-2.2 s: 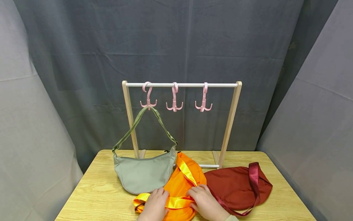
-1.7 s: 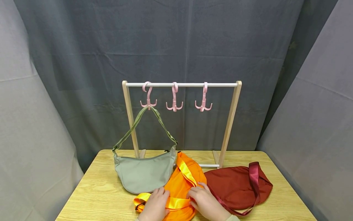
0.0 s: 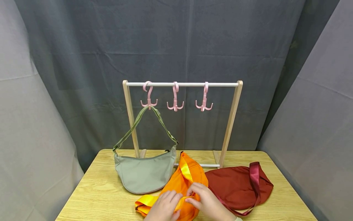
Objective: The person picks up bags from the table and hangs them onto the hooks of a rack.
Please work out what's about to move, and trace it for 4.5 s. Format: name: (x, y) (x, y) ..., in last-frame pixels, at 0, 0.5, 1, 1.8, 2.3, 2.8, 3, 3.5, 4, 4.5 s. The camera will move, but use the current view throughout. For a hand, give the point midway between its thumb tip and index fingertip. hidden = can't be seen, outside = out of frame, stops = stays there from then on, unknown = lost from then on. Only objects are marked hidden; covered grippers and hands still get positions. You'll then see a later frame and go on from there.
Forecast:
orange shoulder bag: (180, 187) (180, 188) (180, 189) (181, 189) (182, 191) (182, 192) (182, 192) (183, 193) stops
left hand: (187, 201) (187, 199) (187, 197) (186, 194) (184, 193) (183, 194) (184, 194) (183, 193) (182, 192) (180, 186)
right hand: (192, 196) (190, 196) (191, 194) (195, 190) (197, 188) (198, 190) (199, 190) (199, 188) (200, 187) (200, 183)

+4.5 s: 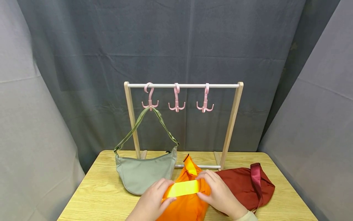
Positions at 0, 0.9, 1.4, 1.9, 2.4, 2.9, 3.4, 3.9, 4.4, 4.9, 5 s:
left hand: (181, 188) (179, 180) (178, 177) (178, 176) (177, 172) (176, 170) (175, 168) (174, 164) (172, 160) (171, 156) (171, 155)
right hand: (201, 184) (199, 177) (198, 174) (198, 172) (198, 170) (198, 167) (199, 164) (197, 160) (195, 157) (194, 153) (194, 153)

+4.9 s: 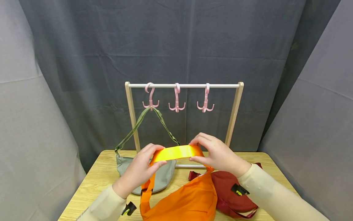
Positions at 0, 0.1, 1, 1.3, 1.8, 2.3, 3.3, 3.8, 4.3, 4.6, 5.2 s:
orange shoulder bag: (184, 200) (184, 200) (182, 199) (180, 198) (179, 198) (178, 197) (176, 194) (175, 192) (176, 189) stops
left hand: (172, 155) (171, 155) (172, 148) (171, 146) (171, 144) (170, 143) (170, 136) (171, 132) (172, 128) (171, 127) (171, 125)
right hand: (195, 153) (195, 152) (195, 144) (195, 142) (195, 140) (194, 139) (193, 132) (193, 128) (193, 126) stops

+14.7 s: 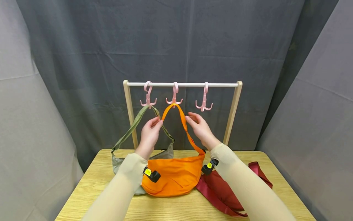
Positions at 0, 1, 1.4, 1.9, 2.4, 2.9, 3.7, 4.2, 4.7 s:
left hand: (166, 119) (177, 130) (180, 135) (178, 149) (174, 159) (172, 166) (179, 183) (184, 190) (191, 195)
right hand: (192, 115) (203, 124) (206, 130) (209, 142) (215, 153) (216, 164) (217, 183) (223, 193) (227, 196)

